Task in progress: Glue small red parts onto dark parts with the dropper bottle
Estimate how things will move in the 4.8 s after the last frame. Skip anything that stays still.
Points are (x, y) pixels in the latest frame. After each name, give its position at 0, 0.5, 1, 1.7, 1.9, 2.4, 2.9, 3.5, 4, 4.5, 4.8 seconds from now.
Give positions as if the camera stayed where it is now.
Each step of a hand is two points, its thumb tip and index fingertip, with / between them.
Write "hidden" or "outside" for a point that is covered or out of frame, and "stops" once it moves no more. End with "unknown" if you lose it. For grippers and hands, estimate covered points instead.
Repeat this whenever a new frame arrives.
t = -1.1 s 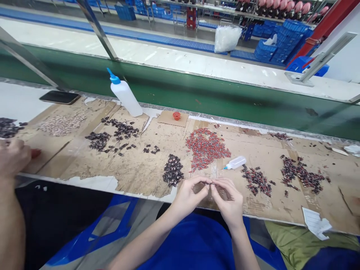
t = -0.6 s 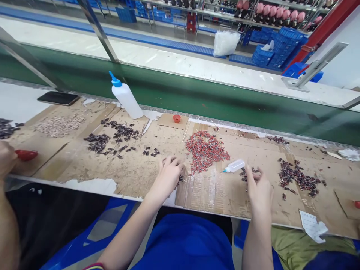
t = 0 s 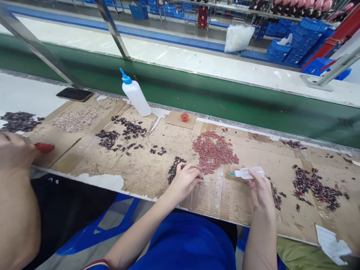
small dropper bottle with teal tip: (249, 173) (227, 184) (224, 183) (224, 183) (228, 184) (247, 183) (244, 186) (245, 189) stops
small dark part: (201, 177) (203, 182) (204, 183) (205, 183) (204, 183) (203, 183) (203, 183) (205, 182) (205, 182) (207, 184) (208, 185)
left hand: (199, 178)/(200, 180) (200, 183)/(204, 181) (201, 180)/(204, 182) (201, 180)/(204, 184) (202, 181)/(204, 185) (198, 173)/(203, 176) (197, 175)/(200, 176) (202, 177)/(205, 180) (202, 181)/(204, 183) (204, 182)/(208, 181) (204, 183)/(209, 183)
right hand: (247, 168)/(246, 169) (225, 178)/(225, 186) (220, 179)/(219, 184) (221, 178)/(220, 185) (227, 178)/(225, 184) (242, 179)/(251, 178) (249, 183)/(259, 183) (210, 179)/(206, 178) (209, 181)/(208, 182) (210, 182)/(210, 184) (211, 183)/(210, 185)

